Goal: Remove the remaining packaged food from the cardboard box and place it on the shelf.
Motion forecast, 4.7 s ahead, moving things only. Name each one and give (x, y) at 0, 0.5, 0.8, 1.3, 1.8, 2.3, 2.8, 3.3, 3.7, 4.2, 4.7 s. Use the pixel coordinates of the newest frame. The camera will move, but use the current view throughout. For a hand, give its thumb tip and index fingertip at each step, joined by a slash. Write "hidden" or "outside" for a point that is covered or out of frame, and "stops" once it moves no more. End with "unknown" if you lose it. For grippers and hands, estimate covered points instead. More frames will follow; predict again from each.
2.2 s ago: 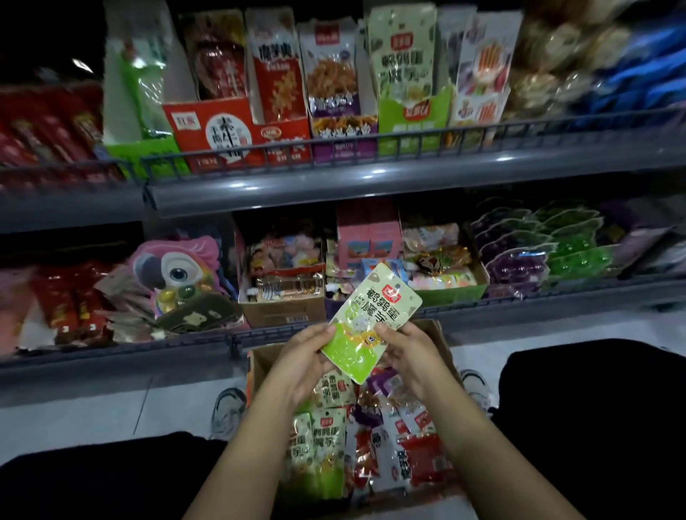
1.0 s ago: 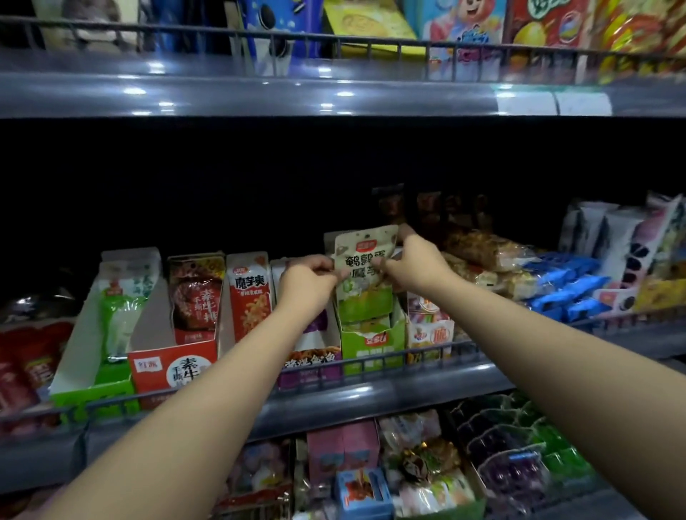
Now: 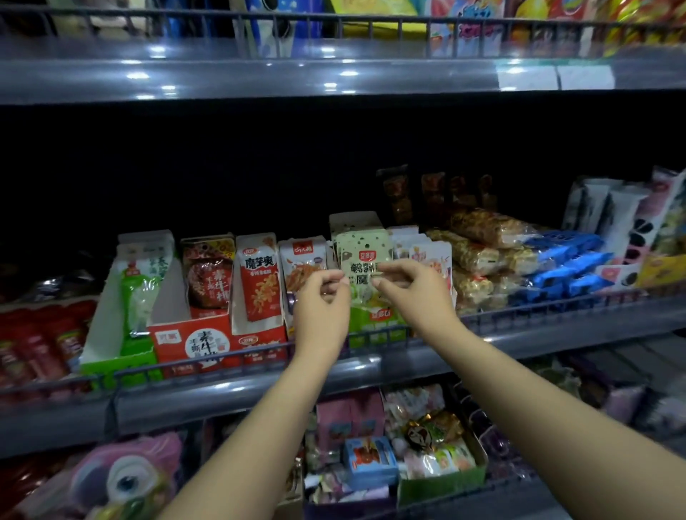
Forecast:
red and white konjac snack packet: hidden hidden hidden outside outside outside outside outside (352, 517) (349, 400) (324, 335)
left hand: (344, 276)/(347, 269) (344, 497)/(353, 494) outside outside outside outside outside outside (304, 503)/(319, 456) (315, 361)/(318, 345) (303, 318)/(285, 307)
right hand: (371, 279)/(374, 266) (371, 500)/(373, 496) outside outside outside outside outside outside (362, 493)/(361, 496) (365, 447)/(351, 394) (358, 326)/(320, 343)

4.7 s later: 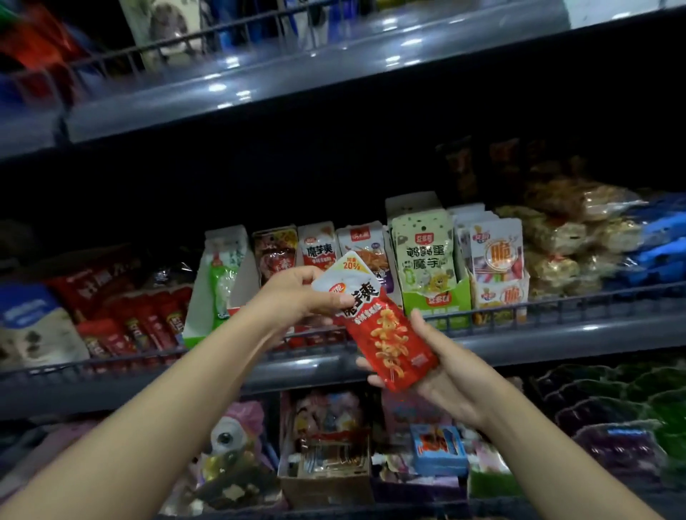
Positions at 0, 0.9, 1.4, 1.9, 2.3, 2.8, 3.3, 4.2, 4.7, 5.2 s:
red and white konjac snack packet: (376, 322) (306, 243) (321, 264) stops
red and white konjac snack packet: outside outside outside outside outside outside outside outside (394, 504) (344, 399)
left hand: (352, 305)/(337, 294) (299, 220)/(279, 206) (309, 238)/(307, 227) (316, 239)/(306, 225) (331, 334)/(332, 318) outside outside outside (396, 494)/(393, 468) (339, 398)/(324, 383)
right hand: (406, 314)/(372, 329) (360, 337)/(360, 317) (358, 338)/(359, 314) (360, 341)/(362, 307) (375, 396)/(373, 367) outside outside outside (409, 488)/(391, 493) (375, 358)/(353, 374)

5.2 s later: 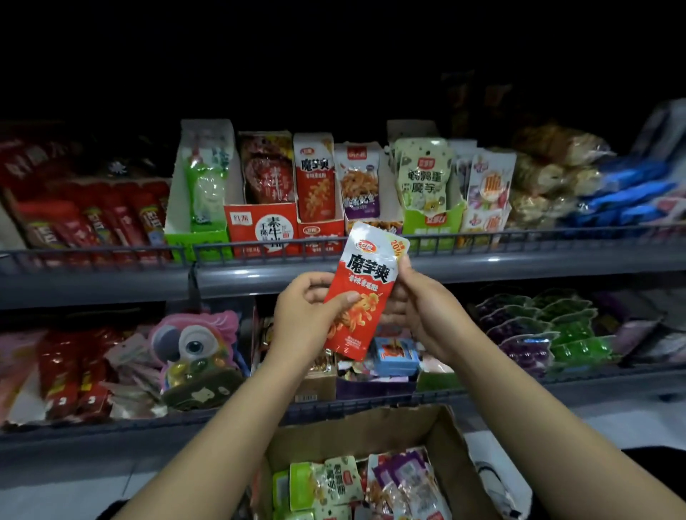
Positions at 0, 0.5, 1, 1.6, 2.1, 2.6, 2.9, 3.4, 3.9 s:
red and white konjac snack packet: (362, 291) (345, 203) (317, 163) (318, 183) stops
left hand: (357, 290)/(341, 278) (331, 217)/(324, 212) (308, 239)/(308, 231) (306, 233)/(311, 227) (307, 244)/(312, 223) (355, 358)/(361, 345) (360, 421)/(361, 404) (337, 510)/(327, 502) outside/(321, 519)
right hand: (393, 257)/(365, 274) (355, 171)/(358, 166) (315, 132)/(324, 128) (320, 152)/(325, 127) (329, 172)/(333, 155) (394, 347)/(395, 335) (391, 432)/(392, 421) outside/(369, 513) outside

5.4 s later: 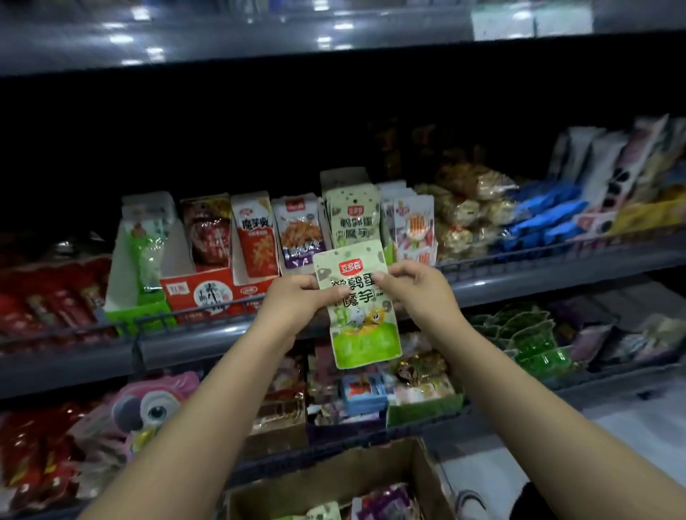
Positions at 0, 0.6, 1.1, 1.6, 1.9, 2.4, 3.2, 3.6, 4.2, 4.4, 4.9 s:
green quail egg konjac packet: (358, 305) (355, 200) (355, 232) (358, 237) stops
white and orange snack packet: hidden hidden hidden hidden hidden hidden outside outside (342, 434) (348, 375) (386, 267)
left hand: (351, 290)/(341, 292) (352, 189)/(338, 187) (354, 226)/(331, 215) (339, 279)/(331, 268) (329, 401)/(331, 397) outside outside outside (315, 421)/(318, 421) (326, 370)/(327, 365) (369, 248)/(367, 245)
right hand: (371, 271)/(376, 281) (369, 177)/(380, 176) (376, 218)/(381, 211) (373, 275)/(375, 276) (349, 401)/(351, 397) outside outside outside (364, 441)/(384, 427) (370, 387)/(390, 374) (406, 287)/(409, 279)

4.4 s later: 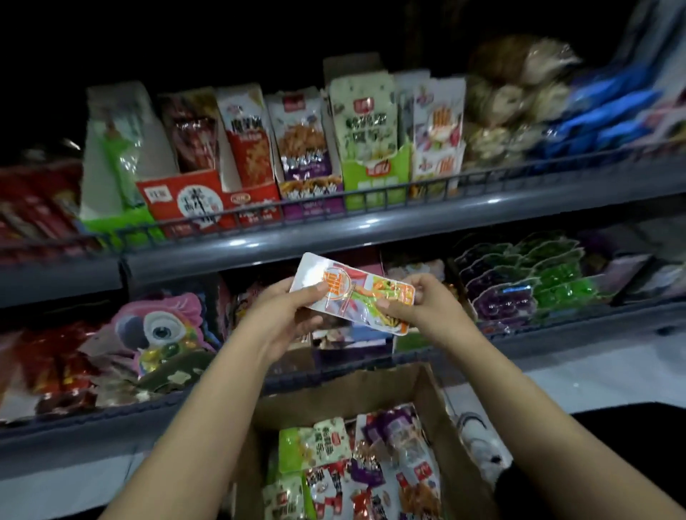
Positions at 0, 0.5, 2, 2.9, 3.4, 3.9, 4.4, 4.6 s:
white and orange snack packet: (353, 294) (403, 164) (443, 126) (437, 132) stops
left hand: (328, 287)/(329, 282) (380, 140)/(378, 139) (444, 114)/(429, 113) (357, 324)/(361, 315) (346, 443)/(352, 447) (346, 481)/(344, 474) (364, 467)/(361, 468) (363, 470)/(360, 470)
right hand: (376, 306)/(399, 293) (424, 191)/(428, 181) (437, 171)/(456, 127) (381, 324)/(380, 308) (367, 443)/(368, 438) (370, 484)/(375, 472) (376, 477)/(382, 464) (373, 469)/(380, 461)

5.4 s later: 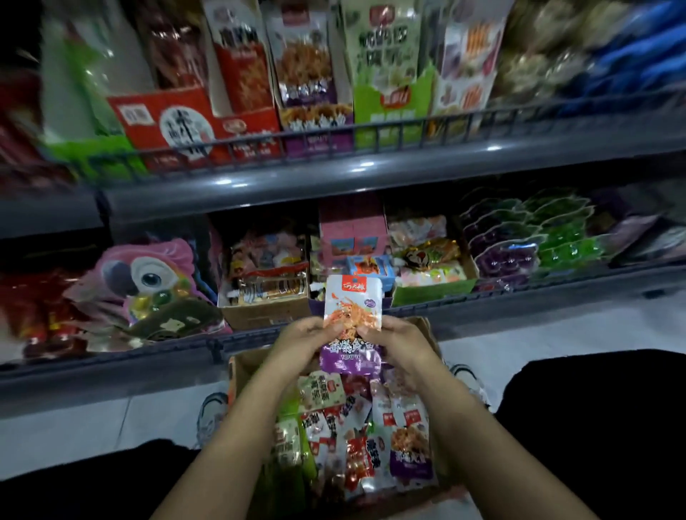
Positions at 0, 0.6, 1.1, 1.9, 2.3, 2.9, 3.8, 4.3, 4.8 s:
purple and white squid snack packet: (352, 324) (332, 199) (331, 75) (319, 73) (318, 73) (315, 84) (315, 84) hidden hidden
left hand: (345, 325)/(344, 331) (316, 194)/(308, 206) (304, 113)/(285, 73) (297, 134)/(281, 72) (302, 149)/(291, 90) (291, 149)/(290, 104) (331, 362)/(336, 363) (329, 430)/(332, 434) (353, 456)/(350, 449)
right hand: (357, 332)/(356, 325) (345, 188)/(351, 197) outside (291, 7)/(289, 14) (294, 15)/(283, 6) (294, 26)/(294, 4) (357, 372)/(359, 370) (360, 435)/(365, 432) (367, 456)/(371, 434)

